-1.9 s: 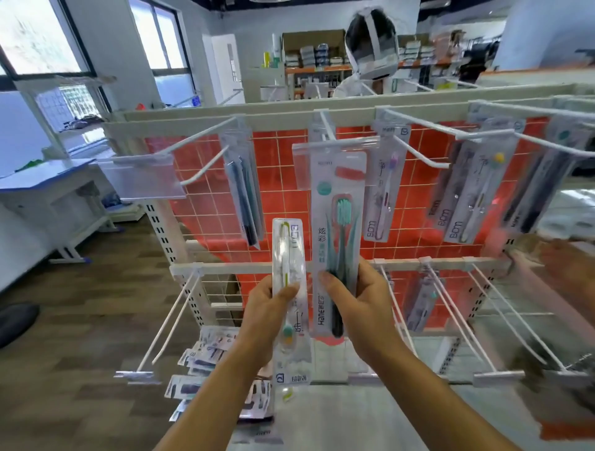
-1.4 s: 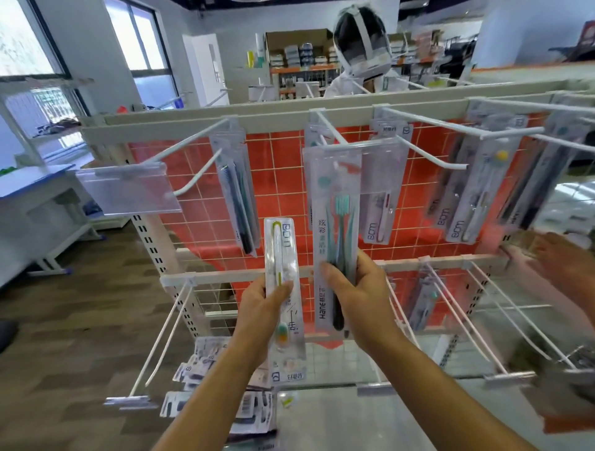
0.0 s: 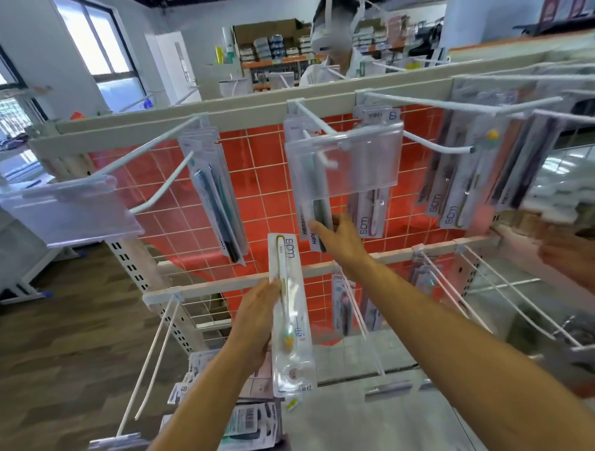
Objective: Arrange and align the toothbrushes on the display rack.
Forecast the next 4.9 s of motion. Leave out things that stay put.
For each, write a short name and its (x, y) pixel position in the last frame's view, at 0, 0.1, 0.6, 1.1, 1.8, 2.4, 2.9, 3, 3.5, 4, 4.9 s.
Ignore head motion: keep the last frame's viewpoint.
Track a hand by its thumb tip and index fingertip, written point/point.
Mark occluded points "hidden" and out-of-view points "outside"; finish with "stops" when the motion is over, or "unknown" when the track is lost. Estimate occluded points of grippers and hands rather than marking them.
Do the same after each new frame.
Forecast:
yellow BCM toothbrush pack: (291, 314) (306, 320) (385, 343) (455, 343) (592, 281) outside outside outside outside (578, 172) (509, 162)
left hand: (282, 277)/(299, 286) (291, 282)/(310, 298) (354, 304)/(367, 322) (374, 283)/(391, 291) (459, 287)/(487, 286) (560, 272)/(576, 253) (572, 274)/(583, 258) (566, 275)/(582, 260) (535, 276)/(552, 262) (496, 267)/(522, 256) (449, 285)/(466, 274)
right hand: (306, 219)/(316, 222) (315, 231)/(328, 228) (371, 273)/(352, 260) (411, 310)/(383, 285) (467, 289)/(467, 281) (568, 259)/(566, 248) outside outside (593, 221)/outside (512, 187)/(506, 179) (453, 235)/(453, 234)

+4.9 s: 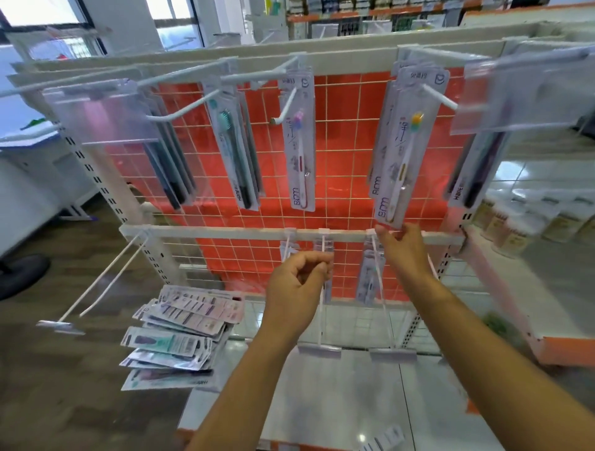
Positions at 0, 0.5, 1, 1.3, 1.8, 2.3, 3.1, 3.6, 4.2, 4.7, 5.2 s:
yellow BCM toothbrush pack: (407, 149) (419, 154) stops
blue Hane toothbrush pack: hidden hidden hidden hidden hidden hidden (170, 356) (171, 351) (154, 355) (133, 375) (141, 397)
teal-backed toothbrush pack: (161, 342) (161, 342) (161, 342) (161, 342) (161, 342) (168, 341) (167, 347) (160, 348) (153, 348) stops
left hand: (321, 262)/(334, 254) (256, 285)/(265, 281) (170, 315)/(177, 301) (138, 344)/(148, 323) (146, 369)/(151, 358) (167, 369)/(173, 336) (161, 356)/(171, 337) (154, 359)/(160, 329) (146, 359)/(134, 331) (128, 390)/(125, 384) (146, 398)/(146, 389)
right hand: (377, 221)/(385, 221) (289, 270)/(297, 267) (192, 307)/(201, 295) (185, 335)/(192, 320) (193, 367)/(196, 356) (186, 369)/(190, 350) (194, 348)/(195, 349) (208, 349)/(209, 350) (196, 344)/(189, 346) (164, 336)/(168, 334) (161, 358)/(163, 342)

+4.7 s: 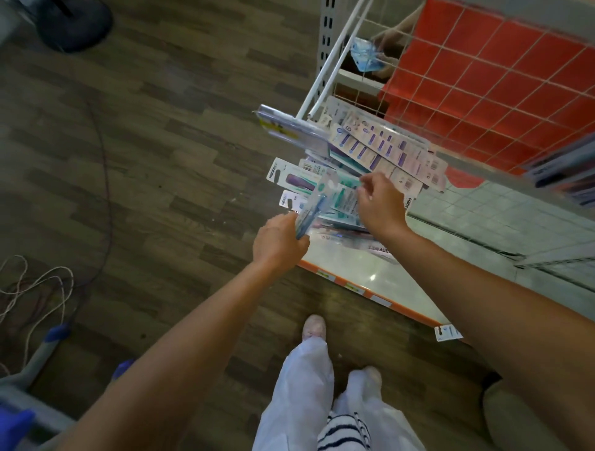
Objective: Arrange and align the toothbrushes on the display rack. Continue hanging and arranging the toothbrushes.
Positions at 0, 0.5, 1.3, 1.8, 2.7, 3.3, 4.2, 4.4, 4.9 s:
blue Hane toothbrush pack: (309, 216) (312, 241) (311, 237) (333, 227) (345, 202) (388, 190) outside outside outside
pink BCM toothbrush pack: (372, 160) (372, 160) (364, 157) (360, 153) (370, 159) (440, 166) outside outside outside
left hand: (306, 232)/(298, 222) (323, 247)/(314, 234) (323, 236)/(314, 229) (345, 218)/(336, 209) (355, 202)/(348, 194) (408, 195)/(389, 179) outside outside outside
right hand: (360, 181)/(359, 178) (335, 204)/(336, 184) (356, 175)/(363, 164) (368, 178)/(394, 147) (390, 158)/(385, 160) (458, 180)/(446, 182) outside outside outside

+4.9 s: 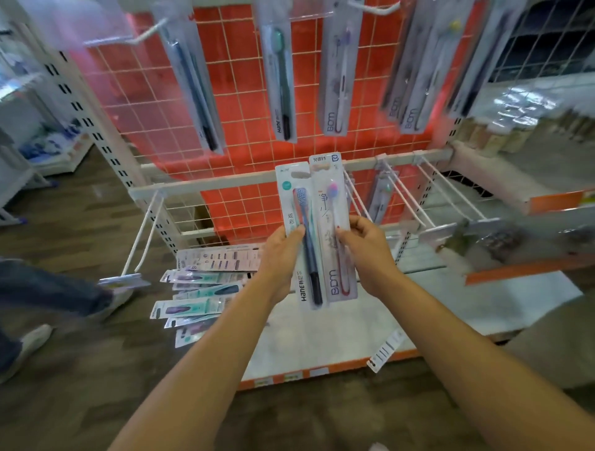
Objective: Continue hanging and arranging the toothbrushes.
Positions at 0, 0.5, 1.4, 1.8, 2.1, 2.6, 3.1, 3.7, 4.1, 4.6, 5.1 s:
blue Hane toothbrush pack: (302, 236) (332, 227) (386, 189) (378, 186) (373, 184) (341, 167) (331, 156) (323, 154) (304, 154) (293, 154) (292, 155)
pink BCM toothbrush pack: (334, 227) (365, 219) (420, 181) (409, 176) (402, 176) (382, 149) (385, 108) (372, 102) (356, 87) (344, 73) (342, 69)
left hand: (305, 228)/(312, 226) (344, 228)/(340, 214) (387, 174)/(392, 175) (395, 187)/(385, 174) (386, 175)/(380, 167) (338, 146)/(349, 150) (328, 136)/(338, 143) (320, 134)/(329, 142) (298, 138)/(312, 142) (289, 138)/(300, 142) (288, 138)/(298, 142)
right hand: (336, 229)/(333, 221) (361, 225)/(367, 210) (428, 173)/(421, 165) (417, 171)/(408, 161) (404, 171)/(400, 167) (378, 154)/(382, 146) (378, 120)/(386, 113) (367, 106)/(371, 101) (354, 94)/(348, 99) (341, 76)/(335, 91) (336, 140)/(336, 138)

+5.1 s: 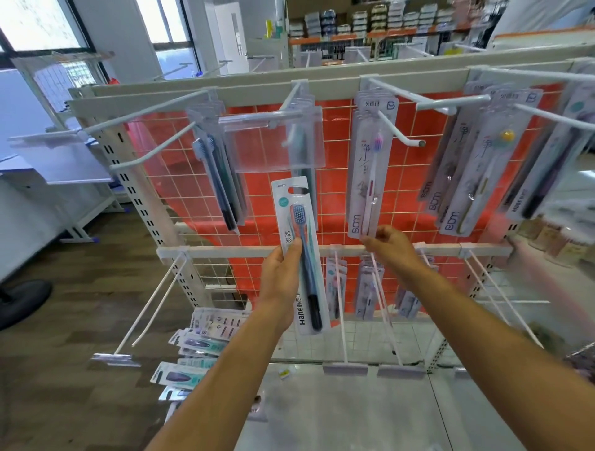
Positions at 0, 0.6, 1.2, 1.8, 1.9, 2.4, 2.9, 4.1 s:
blue Hane toothbrush pack: (302, 256) (296, 265) (303, 272) (307, 271) (302, 270) (273, 269) (234, 250) (163, 219)
pink BCM toothbrush pack: (372, 166) (372, 166) (386, 166) (369, 172) stops
left hand: (298, 238)/(312, 241) (290, 243)/(307, 249) (297, 251)/(314, 258) (303, 251)/(322, 257) (298, 251)/(315, 254) (258, 250)/(283, 252) (219, 238)/(231, 240) (136, 218)/(157, 236)
right hand: (359, 236)/(360, 232) (357, 225)/(390, 221) (383, 208)/(398, 204) (390, 238)/(392, 237) (382, 242)/(380, 243) (299, 241)/(282, 257) (240, 242)/(233, 247) (195, 223)/(181, 236)

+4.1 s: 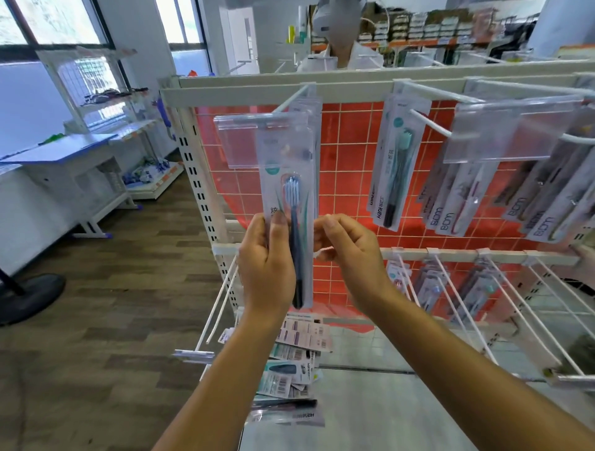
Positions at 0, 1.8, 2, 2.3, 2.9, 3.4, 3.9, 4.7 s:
blue Hane toothbrush pack: (289, 212) (304, 171) (304, 168) (304, 168) (307, 194) stops
bunch of BCM and Hane toothbrush packs: (296, 333) (296, 333) (296, 333) (296, 333) (296, 333) (296, 333) (296, 333) (281, 330)
right hand: (322, 218)/(308, 230) (314, 217)/(311, 231) (318, 217)/(314, 227) (319, 240)/(316, 251) (294, 300)/(294, 312) (293, 362)/(292, 357) (300, 367)/(301, 356) (294, 346)/(292, 335)

